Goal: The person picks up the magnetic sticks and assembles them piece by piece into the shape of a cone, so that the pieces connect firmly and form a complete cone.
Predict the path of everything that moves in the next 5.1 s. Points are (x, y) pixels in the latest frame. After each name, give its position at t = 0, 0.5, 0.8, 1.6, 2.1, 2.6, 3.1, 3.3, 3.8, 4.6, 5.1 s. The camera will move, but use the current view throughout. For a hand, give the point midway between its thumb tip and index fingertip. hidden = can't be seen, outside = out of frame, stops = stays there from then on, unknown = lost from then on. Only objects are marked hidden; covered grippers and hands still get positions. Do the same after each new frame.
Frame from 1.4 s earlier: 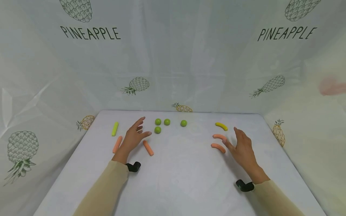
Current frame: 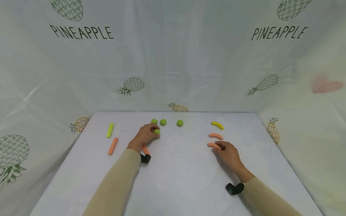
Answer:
green magnetic ball: (157, 132) (166, 136) (174, 141) (181, 145) (182, 146) (184, 146) (187, 148) (187, 149) (187, 149) (189, 152) (189, 153)
curved pink magnetic stick: (215, 146) (214, 146) (213, 146) (194, 145) (191, 147) (189, 156) (181, 158) stops
left hand: (159, 133) (169, 137) (177, 143) (183, 148) (186, 148) (186, 148) (187, 150) (186, 151) (185, 160) stops
right hand: (217, 147) (218, 147) (216, 148) (194, 147) (193, 150) (190, 154) (188, 159) (187, 159) (188, 160) (206, 146) (217, 133)

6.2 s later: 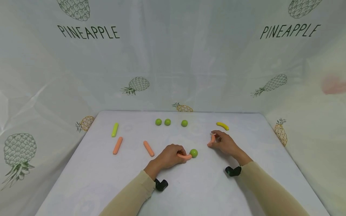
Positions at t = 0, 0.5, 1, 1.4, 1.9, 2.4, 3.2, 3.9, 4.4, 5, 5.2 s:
curved pink magnetic stick: (185, 157) (185, 157) (185, 157) (186, 158) (186, 158) (188, 159) (194, 159) (194, 162) stops
curved pink magnetic stick: (213, 140) (213, 140) (211, 139) (208, 140) (200, 145) (200, 144) (197, 141) stops
left hand: (187, 162) (187, 162) (187, 162) (188, 161) (188, 162) (191, 163) (197, 163) (168, 132) (160, 118) (160, 120) (159, 122)
right hand: (212, 140) (212, 139) (211, 136) (208, 137) (201, 142) (201, 142) (200, 148) (200, 152) stops

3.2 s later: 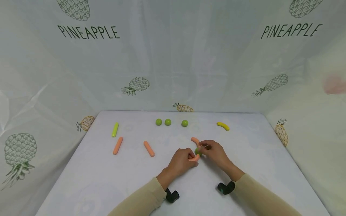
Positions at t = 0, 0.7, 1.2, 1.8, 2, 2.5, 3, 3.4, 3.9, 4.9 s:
green magnetic ball: (159, 122) (159, 122) (159, 122) (159, 122) (159, 122) (157, 123) (158, 122) (167, 124) (182, 138) (186, 140)
left hand: (197, 163) (168, 132) (160, 118) (160, 120) (160, 121) (157, 124) (158, 123) (169, 125) (184, 139) (189, 142)

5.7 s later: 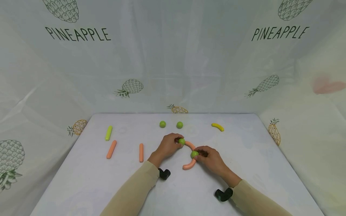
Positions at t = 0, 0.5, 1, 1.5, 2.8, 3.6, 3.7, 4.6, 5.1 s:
green magnetic ball: (195, 155) (194, 155) (194, 155) (194, 155) (185, 160) (182, 158) (182, 158) hidden hidden
curved pink magnetic stick: (190, 166) (190, 166) (190, 166) (190, 166) (175, 162) (177, 158) (176, 156) (168, 141) (168, 141)
curved pink magnetic stick: (191, 145) (191, 145) (190, 145) (190, 145) (191, 149) (191, 156) (191, 155) (180, 159) (180, 158)
green magnetic ball: (182, 142) (181, 141) (182, 142) (182, 141) (188, 142) (192, 145) (192, 145) (189, 154) (189, 155)
left hand: (184, 143) (184, 143) (184, 143) (183, 143) (177, 165) (185, 162) (184, 161) (182, 161) (181, 161)
right hand: (196, 156) (196, 156) (195, 157) (195, 157) (189, 162) (195, 151) (197, 147) (190, 155) (189, 156)

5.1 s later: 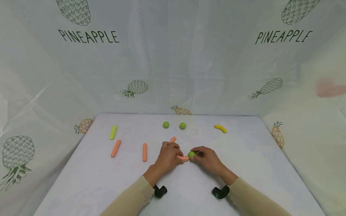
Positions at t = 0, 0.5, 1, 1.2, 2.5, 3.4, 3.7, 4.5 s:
right hand: (192, 157) (190, 158) (189, 158) (190, 157) (224, 125) (218, 130) (217, 131) (217, 132)

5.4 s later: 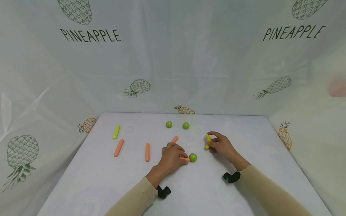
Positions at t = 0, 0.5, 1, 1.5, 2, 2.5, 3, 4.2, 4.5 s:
curved pink magnetic stick: (174, 140) (174, 141) (174, 143) (173, 147) (172, 147) (172, 147) (173, 147) (173, 152) (173, 152)
curved pink magnetic stick: (184, 159) (185, 159) (187, 162) (191, 164) stops
curved yellow magnetic stick: (208, 142) (200, 148) (198, 149) stops
left hand: (189, 161) (189, 162) (192, 165) (194, 166) (189, 164) (185, 162) (185, 162) (171, 120) (170, 122)
right hand: (209, 140) (200, 147) (198, 148) (198, 148) (202, 150) (198, 160) stops

